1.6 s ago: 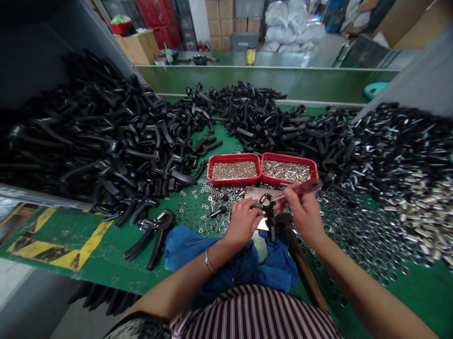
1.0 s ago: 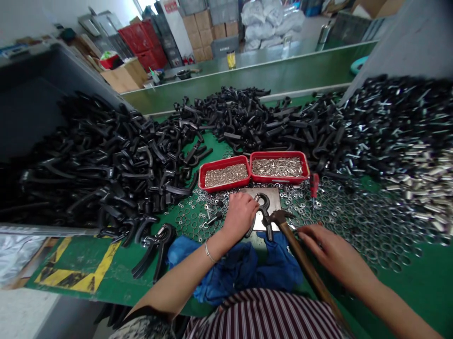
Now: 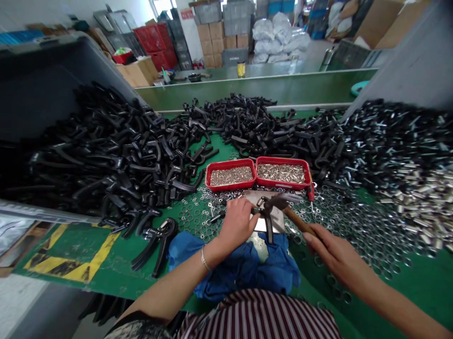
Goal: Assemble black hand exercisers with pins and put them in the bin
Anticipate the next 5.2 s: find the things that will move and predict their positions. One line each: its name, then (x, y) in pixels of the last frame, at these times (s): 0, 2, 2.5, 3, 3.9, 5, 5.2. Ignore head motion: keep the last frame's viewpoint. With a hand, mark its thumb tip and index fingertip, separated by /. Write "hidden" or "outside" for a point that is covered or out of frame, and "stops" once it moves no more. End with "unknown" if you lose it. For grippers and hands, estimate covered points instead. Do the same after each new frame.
wooden-handled claw hammer: (311, 234) (308, 268) stops
short black exerciser handle: hidden hidden (157, 168) (182, 186) (209, 205) hidden hidden
silver metal spring: hidden hidden hidden (338, 196) (275, 227) (261, 244) (260, 246)
left hand: (261, 216)/(255, 209) (186, 180)/(177, 195) (156, 168)/(164, 175) (198, 199)/(203, 197) (204, 208)/(207, 205) stops
right hand: (306, 235)/(302, 235) (314, 242)/(318, 249) unknown

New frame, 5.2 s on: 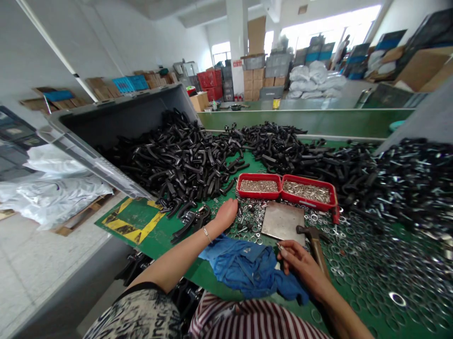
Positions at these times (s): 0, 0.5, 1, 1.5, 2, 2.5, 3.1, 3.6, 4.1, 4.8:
short black exerciser handle: hidden (267, 217) (274, 217) (278, 219) (279, 214) (286, 233) (292, 210) (294, 213) (299, 221) (289, 213)
silver metal spring: (281, 248) (286, 223) (288, 219) (297, 217) (298, 213) (296, 220) (291, 190) (288, 202) (294, 207) (283, 196)
left hand: (232, 208)/(236, 207) (280, 223)/(279, 218) (289, 220)/(286, 216) (281, 225)/(286, 212) (282, 220)/(282, 210) (298, 222)/(300, 232) (300, 194)/(298, 197) (295, 202)/(297, 205) (301, 207)/(303, 209) (292, 197)/(296, 205)
right hand: (284, 251)/(279, 246) (285, 219)/(287, 222) (290, 214)/(292, 219) (293, 218)/(294, 215) (297, 213)/(298, 211) (297, 213)/(295, 217) (358, 226)/(358, 232) (303, 208)/(302, 212) (301, 220)/(306, 220) (369, 204)/(374, 202)

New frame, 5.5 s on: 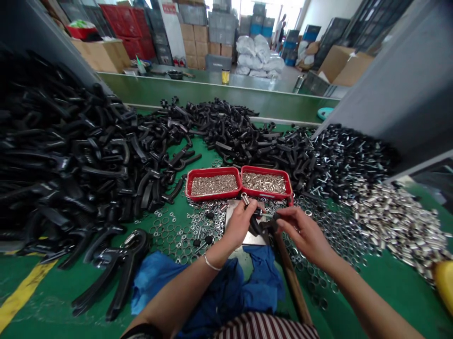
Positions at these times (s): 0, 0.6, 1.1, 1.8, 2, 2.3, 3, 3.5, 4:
wooden-handled claw hammer: (290, 274) (290, 274) (290, 274) (290, 274) (290, 274) (290, 274) (290, 274) (291, 272) (312, 274)
short black exerciser handle: (255, 224) (259, 219) (253, 213) (253, 234) (256, 245) (252, 247) (250, 232) (242, 223) (242, 223)
silver metal spring: (246, 200) (253, 199) (250, 201) (247, 215) (251, 229) (246, 227) (254, 215) (257, 218) (257, 218)
adjusting screw with black knob: (274, 219) (269, 216) (261, 218) (260, 229) (261, 238) (258, 240) (254, 236) stops
left hand: (255, 201)/(260, 206) (261, 202)/(262, 205) (259, 204)/(257, 207) (255, 217)/(256, 219) (262, 228)/(261, 230) (258, 228)/(259, 230) (262, 221)/(258, 223) (253, 181)/(255, 183) (256, 179)/(257, 178)
right hand: (279, 223)/(277, 215) (271, 223)/(268, 217) (262, 220)/(263, 225) (259, 236)/(261, 238) (265, 235)/(259, 255) (265, 238)/(259, 256) (264, 243)/(262, 240) (288, 263)/(285, 253) (298, 256)/(294, 256)

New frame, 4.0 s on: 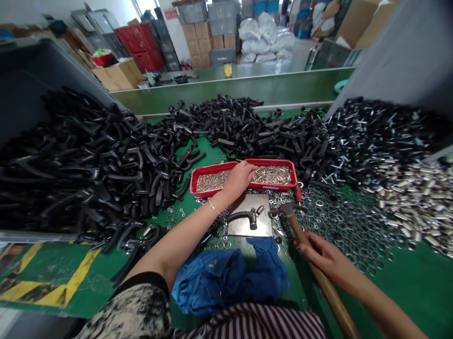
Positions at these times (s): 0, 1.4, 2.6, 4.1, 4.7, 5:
wooden-handled claw hammer: (315, 266) (302, 237) (310, 255) stops
short black exerciser handle: (244, 217) (250, 222) (256, 233) (258, 229) (255, 247) (256, 238)
silver metal spring: (260, 210) (262, 220) (278, 227) (257, 211) (269, 224) (269, 226)
left hand: (255, 172)/(257, 171) (257, 234)/(253, 198) (198, 172)/(199, 165) (255, 208)/(255, 217) (263, 244)/(252, 218) (270, 253)/(253, 220)
right hand: (299, 248)/(297, 249) (287, 233)/(278, 212) (275, 232)/(274, 224) (260, 212)/(264, 218) (257, 228)/(255, 231) (259, 228)/(257, 229)

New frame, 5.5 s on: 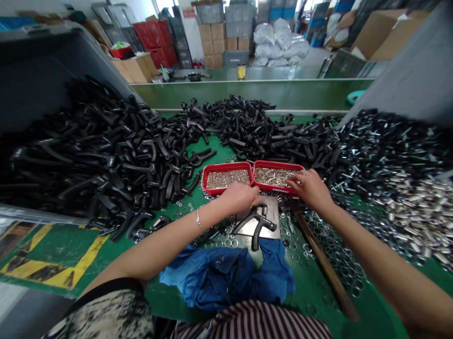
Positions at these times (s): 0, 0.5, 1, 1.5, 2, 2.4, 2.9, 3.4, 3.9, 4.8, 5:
red-handled screwdriver: (309, 201) (309, 201) (309, 201) (309, 201) (309, 201) (309, 201) (309, 201) (309, 201) (309, 201) (280, 197) (275, 200)
wooden-handled claw hammer: (322, 259) (322, 259) (322, 259) (322, 259) (319, 258) (336, 252) (322, 236) (314, 257) (310, 263) stops
long hooked black exerciser handle: (248, 218) (248, 218) (248, 218) (248, 218) (252, 210) (262, 212) (258, 210) (258, 211) (266, 221) (263, 221) (262, 222)
silver metal spring: (264, 213) (264, 213) (264, 213) (264, 213) (265, 214) (267, 214) (267, 212) (259, 210) (251, 208) stops
left hand: (264, 199)/(255, 197) (268, 174)/(266, 177) (260, 200)/(259, 203) (255, 210)/(255, 213) (267, 229)/(262, 219) (261, 227)/(265, 215) (261, 226)/(258, 204) (262, 227)/(255, 198) (249, 213)/(248, 201) (257, 225)/(255, 208) (258, 225)/(255, 207)
right hand: (285, 181)/(286, 183) (274, 176)/(275, 177) (275, 199)/(276, 202) (271, 203)/(272, 205) (284, 210)/(290, 206) (302, 222)/(306, 219) (297, 218)/(297, 215) (284, 234)/(281, 228) (317, 220)/(316, 220) (269, 199)/(269, 199) (267, 199)/(268, 200)

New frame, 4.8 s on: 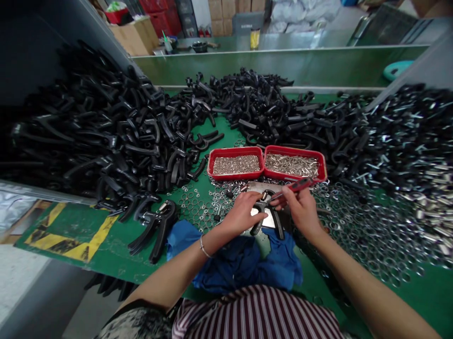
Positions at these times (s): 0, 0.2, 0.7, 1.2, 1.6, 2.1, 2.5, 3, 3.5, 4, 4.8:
red-handled screwdriver: (296, 187) (289, 190) (276, 186) (299, 183) (318, 204) stops
wooden-handled claw hammer: (333, 268) (333, 268) (333, 268) (333, 268) (333, 268) (333, 268) (333, 268) (333, 268) (333, 268) (333, 268) (353, 278)
left hand: (267, 215)/(265, 197) (267, 215)/(265, 197) (267, 217)/(266, 198) (267, 219)/(264, 197) (222, 165)/(222, 166) (225, 161)/(225, 162) (226, 165)/(224, 164) (242, 194)/(241, 192) (229, 201)/(229, 199) (265, 204)/(262, 204) (265, 209)/(267, 205)
right hand: (283, 188)/(282, 189) (280, 189)/(280, 190) (265, 191)/(270, 193) (288, 187)/(290, 190) (299, 181)/(300, 180) (245, 167)/(245, 167) (260, 166)/(261, 168) (270, 206)/(269, 206) (268, 206)/(269, 208) (298, 220)/(291, 207) (324, 243)/(320, 252)

